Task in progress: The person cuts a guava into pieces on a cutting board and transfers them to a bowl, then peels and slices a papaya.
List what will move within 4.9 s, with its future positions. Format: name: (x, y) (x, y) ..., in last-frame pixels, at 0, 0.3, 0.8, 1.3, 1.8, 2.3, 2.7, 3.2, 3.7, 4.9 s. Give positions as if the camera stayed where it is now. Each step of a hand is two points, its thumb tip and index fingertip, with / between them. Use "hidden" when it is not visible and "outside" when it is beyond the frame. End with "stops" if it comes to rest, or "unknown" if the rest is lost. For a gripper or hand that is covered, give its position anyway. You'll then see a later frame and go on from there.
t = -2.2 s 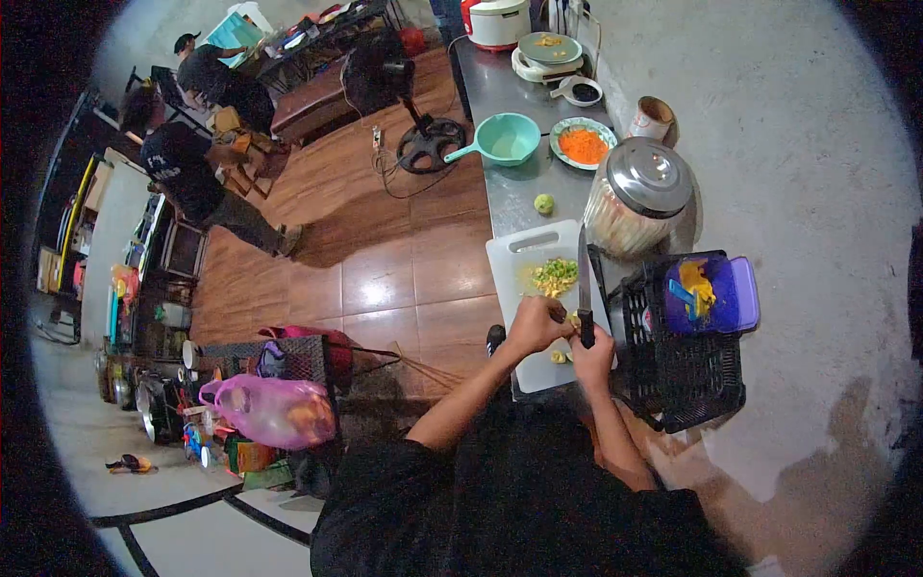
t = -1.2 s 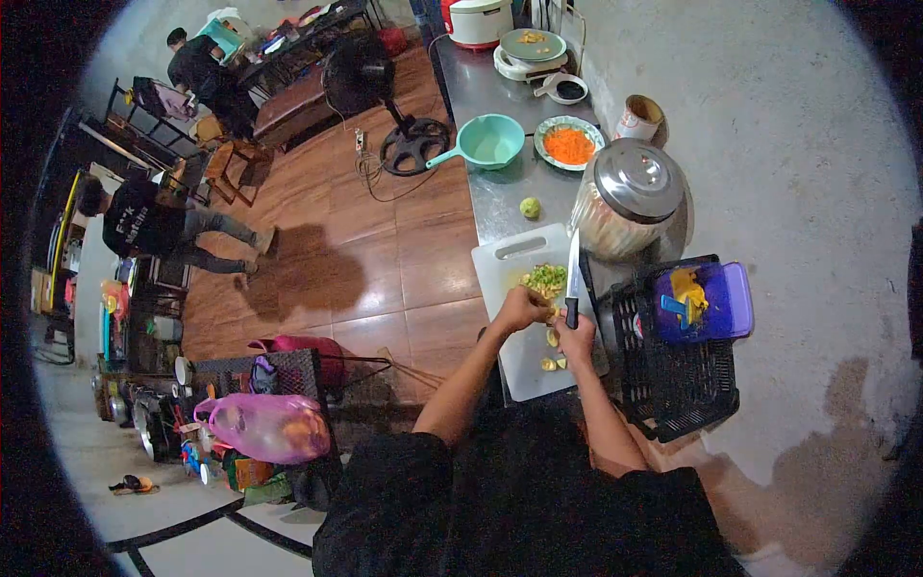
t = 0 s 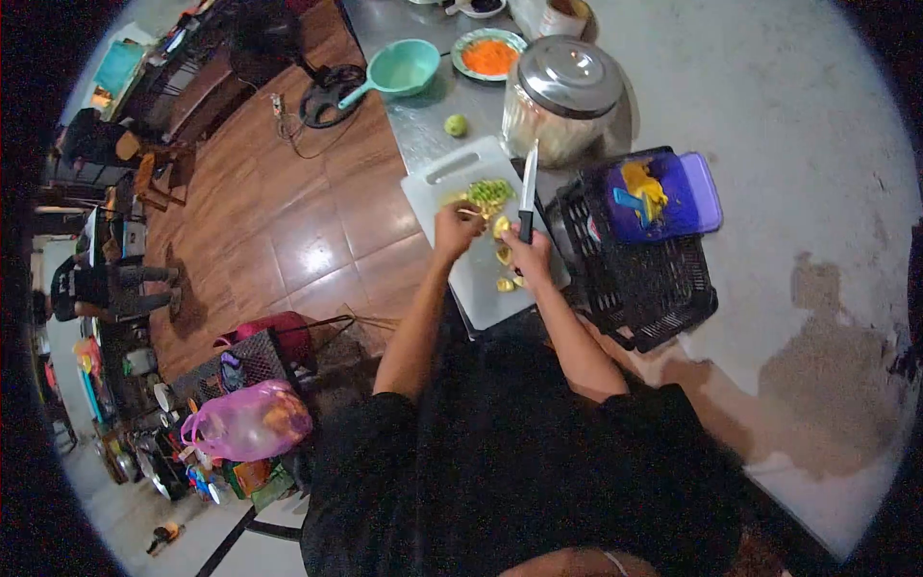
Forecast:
black-handled kitchen knife: (528, 196) (527, 200) (515, 201) (509, 200) (525, 197) (521, 197) (506, 195) (502, 195) (517, 196) (527, 199)
left hand: (480, 214)/(480, 212) (481, 220)/(479, 220) (492, 231)/(490, 228) (497, 231)/(491, 232) (479, 218)/(474, 219) (483, 219)/(481, 216) (487, 232)/(483, 230) (485, 231)/(479, 230) (471, 222)/(470, 215) (483, 223)/(485, 221)

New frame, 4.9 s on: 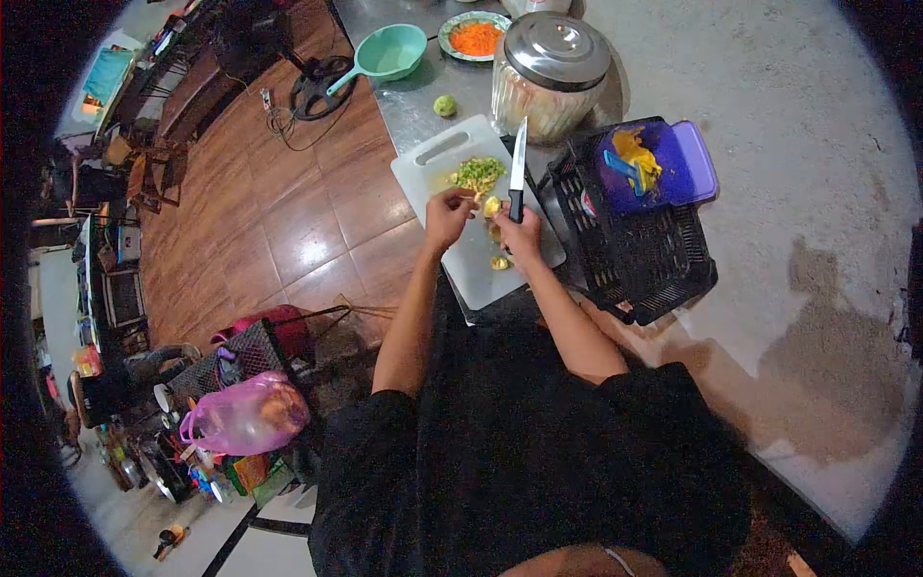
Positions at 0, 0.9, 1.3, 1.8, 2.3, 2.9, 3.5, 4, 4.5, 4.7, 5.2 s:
black-handled kitchen knife: (518, 175) (514, 176) (522, 198) (521, 210) (536, 236) (490, 238) (474, 197) (463, 222) (463, 220) (468, 246) (518, 274)
yellow-green guava wedge: (492, 205) (491, 207) (509, 218) stops
left hand: (474, 200)/(476, 198) (480, 207)/(478, 210) (460, 200)/(458, 197) (480, 205)/(465, 154) (486, 185)/(485, 146) (462, 167)/(473, 153) (451, 165)/(461, 159) (457, 153)/(477, 149) (459, 164)/(477, 157) (457, 159)/(461, 156) (479, 225)/(495, 212)
right hand: (494, 215)/(498, 208) (490, 216)/(499, 207) (519, 233)/(524, 225) (520, 240)/(530, 234) (518, 260)/(527, 262) (473, 264)/(481, 265) (438, 207)/(448, 215) (433, 223)/(435, 237) (430, 219)/(437, 230) (443, 246)/(451, 260) (492, 277)/(496, 288)

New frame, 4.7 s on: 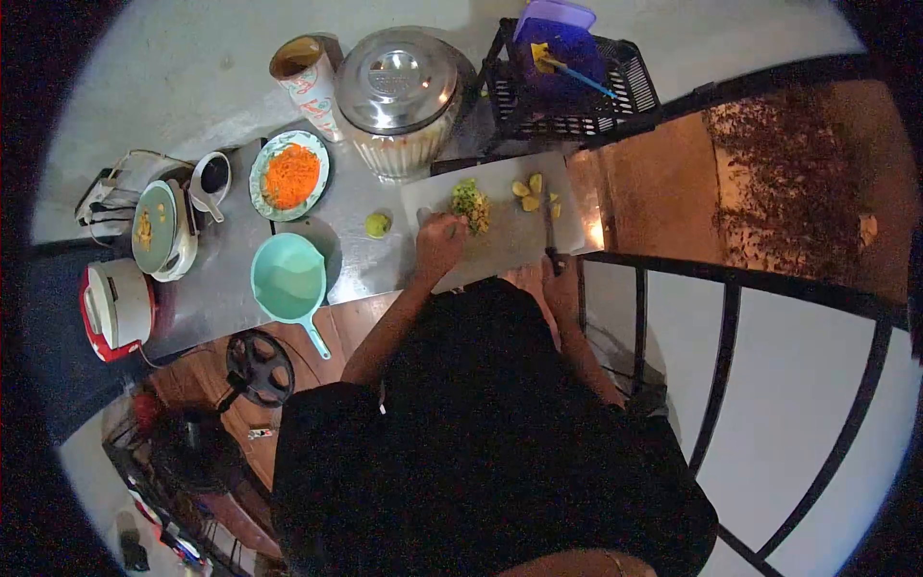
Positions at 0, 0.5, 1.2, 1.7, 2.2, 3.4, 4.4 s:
black-handled kitchen knife: (549, 234) (572, 198) (567, 204) stops
handful of yellow-green guava pieces: (535, 198) (535, 198) (552, 207) (490, 231) (502, 244) (494, 245) (295, 278)
left hand: (464, 223)/(457, 219) (529, 219)/(515, 202) (526, 215)/(522, 199) (486, 222)/(487, 220) (498, 231)/(503, 230) (483, 222)/(494, 222) (275, 269)/(283, 268)
right hand: (545, 256)/(555, 252) (571, 221)/(576, 221) (566, 209)/(565, 195) (556, 219)/(553, 207) (551, 193)/(549, 183) (532, 240)/(523, 226) (465, 217)/(462, 212)

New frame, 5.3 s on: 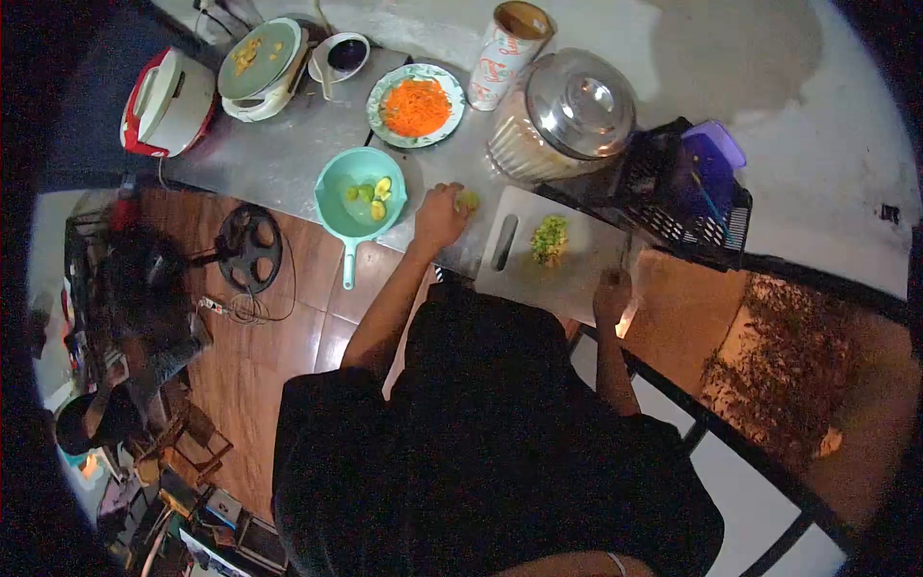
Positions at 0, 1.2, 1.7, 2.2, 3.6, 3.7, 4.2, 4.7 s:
black-handled kitchen knife: (623, 260) (627, 281) (595, 276) (592, 276) (585, 274) (584, 272) (593, 288) (602, 292)
round green guava with pink flesh: (466, 202) (590, 277) (585, 276) (586, 277) (587, 278) (588, 278) hidden hidden
left hand: (462, 204)/(457, 188) (600, 291)/(592, 270) (594, 287)/(582, 275) (596, 289)/(583, 276) (591, 288)/(579, 277) (591, 288)/(579, 276) (628, 268)/(619, 246) (630, 255)/(608, 218)
right hand: (606, 270)/(609, 270) (633, 302)/(627, 308) (614, 303)/(608, 306) (613, 302)/(608, 307) (605, 302)/(601, 305) stops

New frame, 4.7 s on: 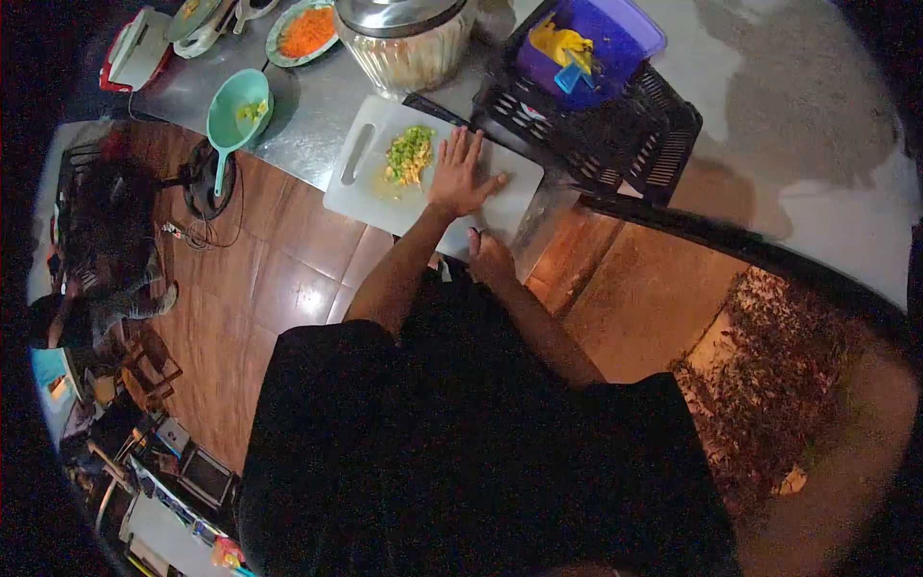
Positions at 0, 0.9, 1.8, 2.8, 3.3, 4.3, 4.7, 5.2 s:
black-handled kitchen knife: (473, 222) (467, 216) (470, 224) (510, 217) (513, 211) (477, 213) (479, 213) (477, 197)
round green guava with pink flesh: hidden (454, 205) (427, 214) (466, 261) (479, 264) (461, 219) (465, 224) (442, 211)
left hand: (504, 174)/(477, 127) (445, 169)/(429, 147) (442, 227)/(421, 201) (485, 279)/(456, 244) (473, 285)/(464, 250) (451, 219)/(449, 215) (469, 226)/(456, 219) (440, 210)/(432, 212)
right hand: (470, 231)/(477, 243) (479, 239)/(487, 249) (486, 248)/(490, 270) (485, 269)/(485, 260) (490, 266)/(488, 255) (489, 244)/(490, 248) (490, 238)/(492, 238) (487, 228)/(495, 231)

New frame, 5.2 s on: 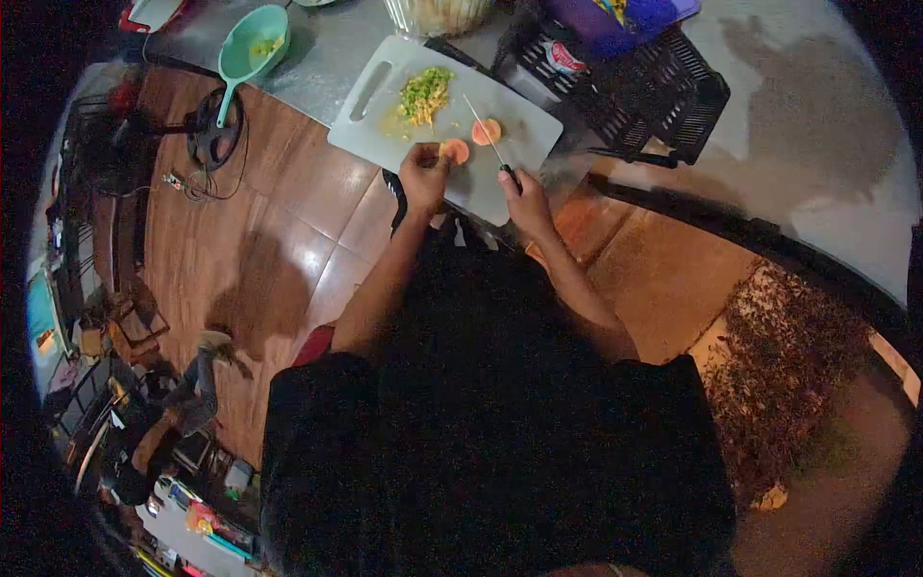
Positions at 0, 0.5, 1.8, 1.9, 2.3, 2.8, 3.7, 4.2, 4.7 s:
black-handled kitchen knife: (492, 143) (467, 154) (464, 154) (464, 156) (461, 160) (462, 160) (462, 159) (472, 172) (473, 177)
right hand: (500, 175)/(507, 182) (487, 188)/(487, 198) (480, 191)/(485, 198) (479, 191)/(484, 199) (478, 193)/(483, 201) (478, 194)/(483, 204) (473, 189)/(485, 197) (484, 201)/(490, 214) (487, 199)/(487, 229)

